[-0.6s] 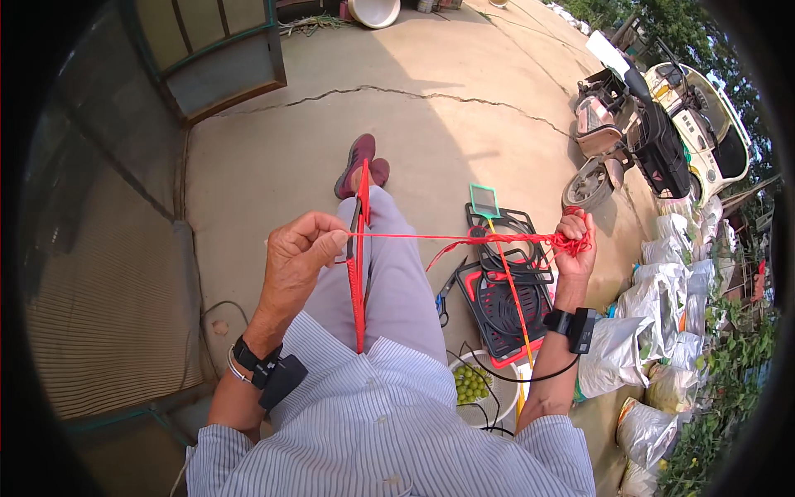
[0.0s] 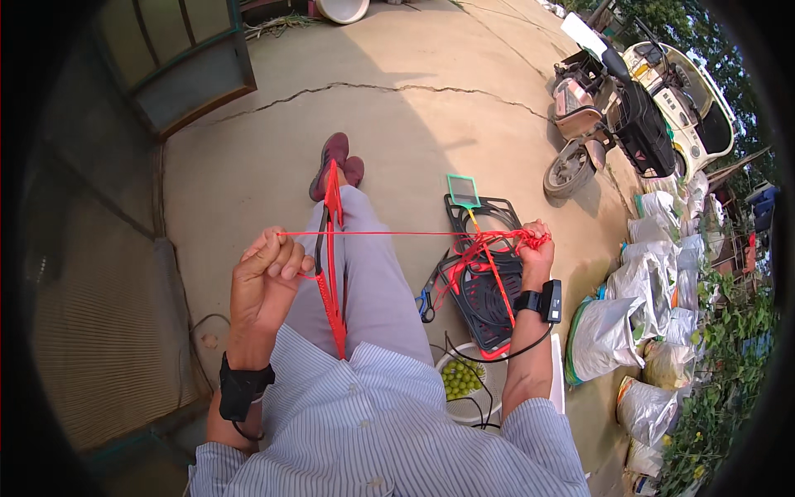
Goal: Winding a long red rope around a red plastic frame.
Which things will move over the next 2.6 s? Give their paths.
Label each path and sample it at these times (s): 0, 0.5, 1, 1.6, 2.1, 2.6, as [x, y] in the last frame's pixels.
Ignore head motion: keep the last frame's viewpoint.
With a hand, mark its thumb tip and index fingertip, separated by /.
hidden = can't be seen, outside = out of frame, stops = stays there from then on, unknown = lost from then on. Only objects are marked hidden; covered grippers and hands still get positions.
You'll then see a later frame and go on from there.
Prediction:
bundle of red rope: [527, 240] [429, 274] [379, 287] [389, 261] [353, 261] [312, 253]
red and black plastic frame: [330, 258] [330, 258] [330, 258] [346, 252] [333, 252] [310, 265]
left hand: [275, 226]/[282, 241] [285, 229]/[293, 219] [314, 258]/[326, 243] [325, 248]/[335, 227] [339, 266]/[339, 230] [332, 257]/[324, 242]
right hand: [546, 222]/[544, 229] [457, 264]/[455, 259] [392, 279]/[390, 277] [399, 263]/[404, 252] [354, 264]/[345, 251] [338, 252]/[335, 226]

